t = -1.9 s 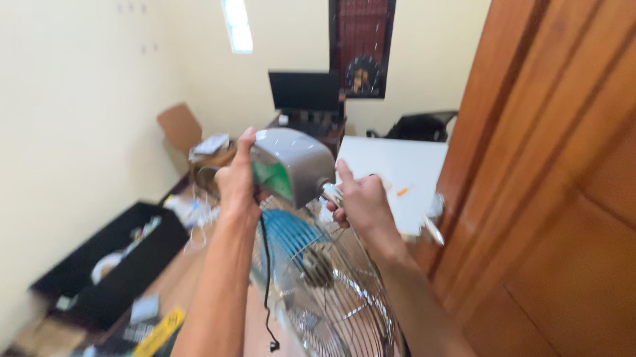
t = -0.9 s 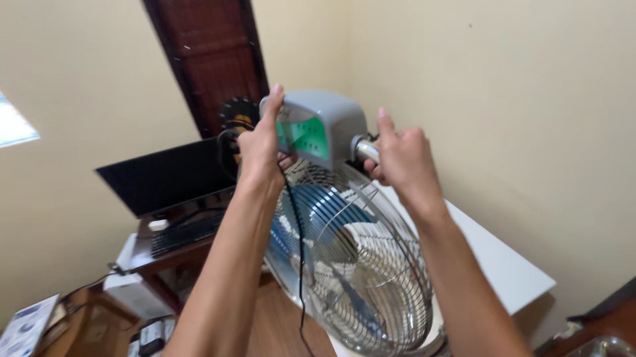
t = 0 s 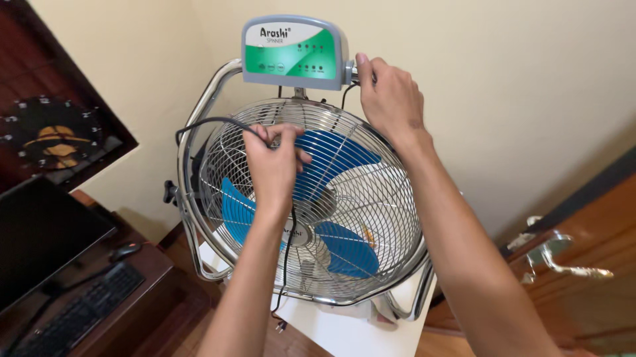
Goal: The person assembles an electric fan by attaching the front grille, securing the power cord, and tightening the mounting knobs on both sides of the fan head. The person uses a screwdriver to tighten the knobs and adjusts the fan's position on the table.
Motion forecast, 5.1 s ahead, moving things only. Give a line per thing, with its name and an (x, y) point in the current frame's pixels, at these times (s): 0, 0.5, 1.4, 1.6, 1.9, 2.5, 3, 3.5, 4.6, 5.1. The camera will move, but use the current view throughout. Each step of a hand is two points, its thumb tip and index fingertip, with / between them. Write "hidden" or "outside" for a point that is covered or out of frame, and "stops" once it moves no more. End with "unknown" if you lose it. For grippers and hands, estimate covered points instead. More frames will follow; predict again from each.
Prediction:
electric fan with blue blades: (310, 196) (307, 202) (307, 202) (307, 202) (307, 202) (307, 202) (289, 202) (295, 195) (283, 197) (283, 197)
black power cord: (253, 134) (302, 212) (295, 244) (308, 230) (326, 191) (325, 97) (301, 100) (284, 94) (330, 136) (388, 36)
off-white cloth: (368, 313) (368, 313) (400, 330) outside outside (520, 252) (427, 133) (416, 117) (539, 282) (555, 195)
left hand: (289, 123)/(268, 132) (357, 222)/(349, 234) (349, 270)/(365, 285) (361, 263)/(378, 279) (387, 237)/(403, 241) (378, 97)/(393, 103) (375, 120)/(361, 124) (370, 102)/(339, 92) (391, 129)/(387, 124) (489, 257)/(478, 247)
right hand: (361, 56)/(368, 81) (431, 209)/(434, 208) (373, 308)/(377, 320) (389, 285)/(387, 295) (488, 266)/(475, 253) (478, 139)/(466, 157) (386, 128)/(391, 128) (379, 109)/(378, 113) (487, 206)/(474, 240) (531, 78)/(503, 108)

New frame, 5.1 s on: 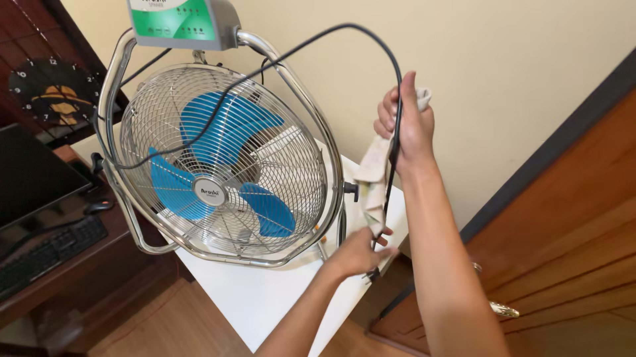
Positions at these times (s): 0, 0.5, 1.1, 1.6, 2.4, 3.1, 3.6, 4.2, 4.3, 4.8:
electric fan with blue blades: (221, 164) (221, 164) (221, 164) (223, 143) (220, 165) (212, 166) (212, 166) (212, 166) (212, 166) (211, 151)
black power cord: (348, 26) (337, 11) (300, 107) (290, 185) stops
off-white cloth: (378, 169) (397, 242) (359, 215) (356, 263) (351, 341) (296, 285) (366, 198) (376, 183) (357, 170) (347, 149)
orange-handled screwdriver: hidden hidden hidden hidden (331, 312) hidden hidden (268, 282) stops
left hand: (390, 246)/(387, 237) (378, 159)/(380, 166) (347, 184)/(347, 173) (330, 211)/(334, 197) (315, 246)/(317, 240) (292, 308)/(284, 293) (302, 236)/(309, 226) (255, 195)/(230, 177) (243, 186)/(199, 182) (245, 178)/(204, 193)
right hand: (416, 72)/(396, 98) (382, 189)/(378, 178) (350, 189)/(352, 185) (313, 229)/(310, 226) (326, 302)/(337, 306) (318, 263)/(311, 255) (353, 211)/(365, 195) (361, 194)/(380, 182) (346, 178)/(353, 173) (319, 167)/(327, 158)

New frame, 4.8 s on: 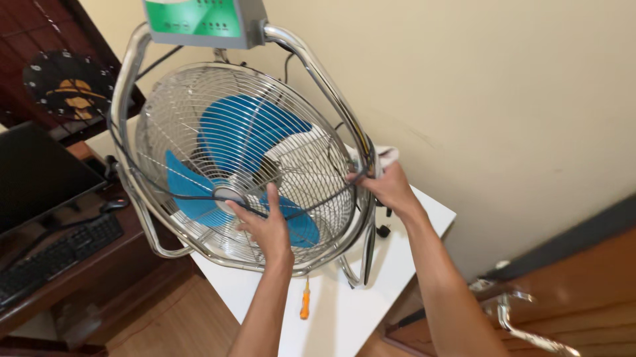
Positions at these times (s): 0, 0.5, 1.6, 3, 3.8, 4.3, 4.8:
electric fan with blue blades: (243, 164) (276, 162) (276, 155) (275, 153) (268, 148) stops
off-white cloth: (383, 159) (391, 201) (265, 289) (258, 353) stops
orange-handled screwdriver: (305, 300) (305, 300) (281, 345) (288, 332) stops
black mounting knob: (389, 204) (389, 204) (389, 204) (362, 256) (363, 252) stops
left hand: (273, 190)/(230, 205) (274, 189)/(243, 186) (279, 309)/(279, 305) (385, 225)/(358, 215) (381, 220)/(358, 206) stops
right hand: (349, 177)/(357, 168) (350, 204)/(358, 201) outside/(275, 346) (357, 268)/(357, 248) (356, 267)/(361, 244) (356, 263)/(360, 247) (359, 249)/(357, 249)

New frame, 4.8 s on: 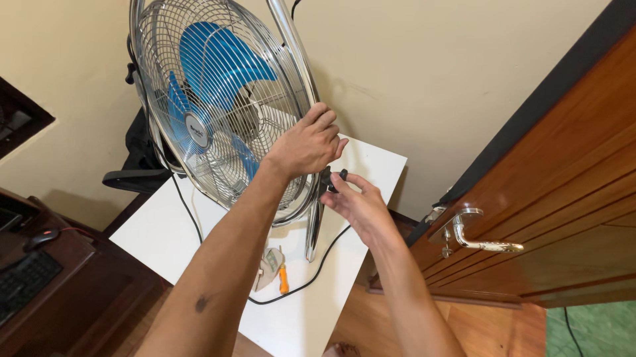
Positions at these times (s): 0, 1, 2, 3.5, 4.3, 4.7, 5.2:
electric fan with blue blades: (224, 107) (220, 107) (225, 103) (231, 95) (231, 94) (229, 101) (232, 100)
black mounting knob: (336, 180) (336, 179) (344, 178) (362, 184) (359, 178) stops
left hand: (347, 142)/(325, 140) (307, 156)/(277, 120) (302, 174)/(294, 134) (337, 144)/(340, 138) (317, 186)/(327, 157) stops
right hand: (334, 176)/(332, 180) (334, 181)/(343, 177) (337, 194)/(335, 168) (346, 180)/(353, 174) (365, 163)/(352, 185) (350, 170)/(345, 174) (360, 160)/(338, 199)

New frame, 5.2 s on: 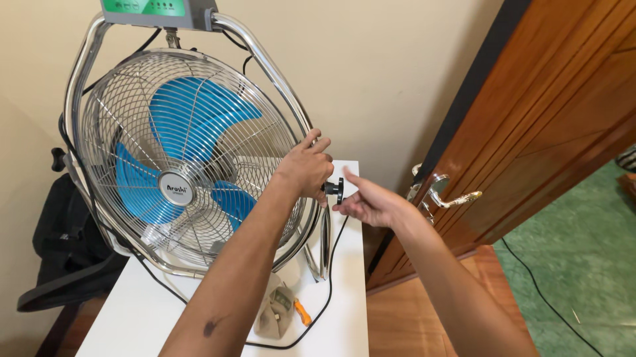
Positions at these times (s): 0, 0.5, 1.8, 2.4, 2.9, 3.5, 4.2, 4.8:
left hand: (319, 209)/(314, 178) (320, 209)/(313, 178) (321, 206)/(314, 165) stops
right hand: (345, 168)/(338, 211) (334, 204)/(335, 185) (341, 191)/(340, 182) (337, 190)/(332, 183) (347, 167)/(339, 193) (350, 170)/(349, 195) (335, 180)/(337, 184) (350, 164)/(340, 188)

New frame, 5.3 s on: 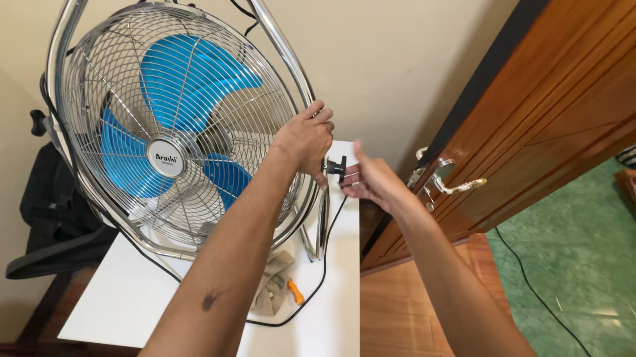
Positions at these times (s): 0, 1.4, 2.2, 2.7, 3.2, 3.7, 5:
right hand: (355, 149)/(346, 171) (338, 176)/(342, 152) (345, 162)/(337, 160) (346, 163)/(344, 154) (349, 158)/(342, 163) (348, 161)/(340, 159) (342, 173)/(345, 156)

